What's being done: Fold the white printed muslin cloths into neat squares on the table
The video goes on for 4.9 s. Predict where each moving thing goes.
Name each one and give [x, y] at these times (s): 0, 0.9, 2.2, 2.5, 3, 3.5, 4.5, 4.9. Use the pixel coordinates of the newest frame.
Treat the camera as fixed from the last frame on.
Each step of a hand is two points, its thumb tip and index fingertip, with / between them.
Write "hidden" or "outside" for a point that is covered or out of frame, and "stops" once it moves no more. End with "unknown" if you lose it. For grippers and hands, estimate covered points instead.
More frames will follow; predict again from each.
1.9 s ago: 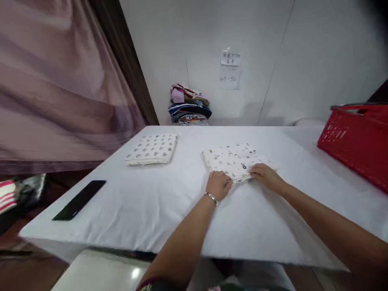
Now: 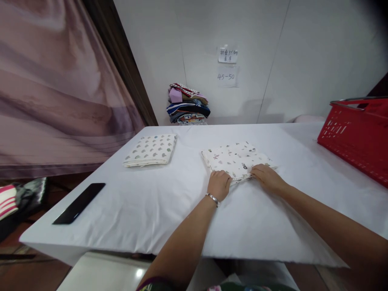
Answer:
white muslin cloth with small mixed prints: [236, 159] [237, 162] [238, 163] [236, 162] [237, 164] [236, 165] [244, 157] [244, 154]
left hand: [231, 178]/[231, 182] [229, 182]/[231, 183] [230, 175]/[226, 165] [232, 168]/[225, 161] [218, 156]/[209, 151] [217, 155]/[209, 150] [226, 164]/[213, 156] [219, 166]/[214, 160]
right hand: [255, 174]/[249, 175] [240, 189]/[233, 176] [248, 153]/[249, 148] [248, 153]/[249, 147] [247, 152]/[249, 147] [243, 150]/[243, 145] [260, 148]/[264, 141] [244, 173]/[239, 168]

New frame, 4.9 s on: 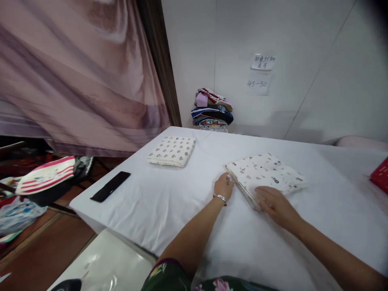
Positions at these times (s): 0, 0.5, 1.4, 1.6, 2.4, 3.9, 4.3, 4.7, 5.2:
left hand: [233, 181]/[229, 173] [225, 170]/[224, 162] [224, 167]/[227, 163] [226, 175]/[233, 165] [236, 197]/[246, 185] [254, 212]/[259, 197] [252, 209]/[256, 197] [253, 207]/[259, 206] [256, 210]/[260, 207]
right hand: [260, 198]/[255, 190] [254, 208]/[247, 196] [255, 207]/[247, 197] [254, 207]/[247, 197] [254, 207]/[245, 194] unknown

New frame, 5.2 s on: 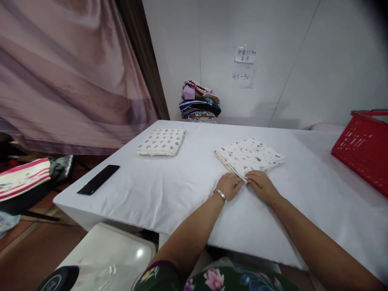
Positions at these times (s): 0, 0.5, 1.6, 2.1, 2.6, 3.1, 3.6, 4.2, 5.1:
left hand: [242, 184]/[245, 182] [241, 183]/[245, 182] [242, 183]/[244, 185] [225, 169]/[227, 167] [216, 154]/[216, 149] [213, 153]/[216, 151] [215, 154]/[217, 151] [214, 154]/[217, 150] [216, 151]/[217, 148]

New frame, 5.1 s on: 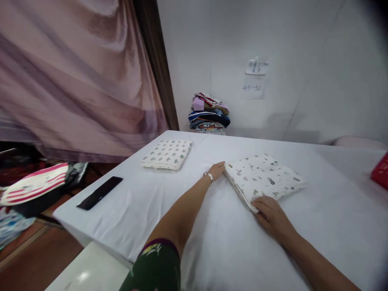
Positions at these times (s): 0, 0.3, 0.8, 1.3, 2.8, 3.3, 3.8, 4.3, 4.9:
white muslin cloth with small mixed prints: [263, 177] [263, 177] [244, 181] [243, 182] [240, 188] [242, 188] [242, 187] [241, 186] [239, 184]
left hand: [224, 167]/[226, 163] [228, 168]/[226, 163] [208, 178]/[209, 173] [240, 212]/[244, 199] [242, 215]/[243, 198] [242, 215]/[242, 198] [243, 215]/[242, 199] [213, 189]/[218, 179] [207, 184]/[210, 178]
right hand: [261, 212]/[252, 205] [260, 211]/[251, 203] [257, 224]/[246, 219] [258, 222]/[245, 215] [228, 163]/[231, 157] [239, 164]/[243, 158] [258, 175]/[261, 169] [244, 192]/[243, 182] [240, 217]/[234, 201]

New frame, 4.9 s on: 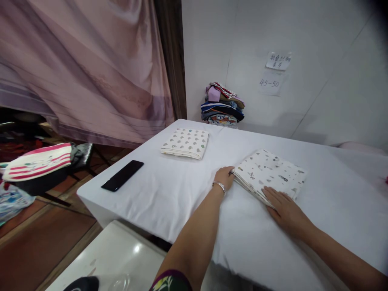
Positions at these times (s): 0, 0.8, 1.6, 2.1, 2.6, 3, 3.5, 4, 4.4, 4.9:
white muslin cloth with small mixed prints: [269, 175] [273, 180] [275, 188] [273, 192] [257, 180] [264, 179] [265, 179] [272, 181] [276, 182] [276, 182]
left hand: [233, 174]/[234, 168] [237, 188]/[239, 187] [266, 209]/[261, 193] [252, 177]/[241, 171] unknown
right hand: [269, 207]/[261, 191] [294, 220]/[275, 203] [285, 217]/[280, 199] [297, 191]/[304, 182] [277, 179]/[282, 167] [295, 198]/[291, 188] [307, 209]/[312, 219] [313, 220]/[318, 226] [316, 221]/[322, 227] [315, 219]/[314, 224]

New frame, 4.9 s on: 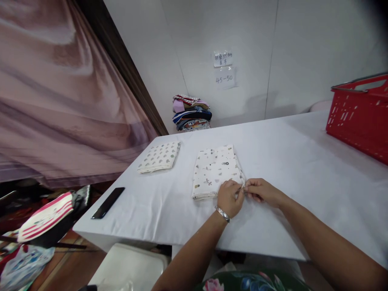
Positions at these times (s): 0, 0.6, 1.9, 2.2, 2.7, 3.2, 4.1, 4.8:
left hand: [242, 190]/[244, 190] [242, 187]/[243, 187] [242, 187]/[244, 184] [245, 190]/[244, 186] [239, 184]/[239, 181] [242, 186]/[242, 183] [237, 183]/[238, 177] [238, 187]/[241, 182]

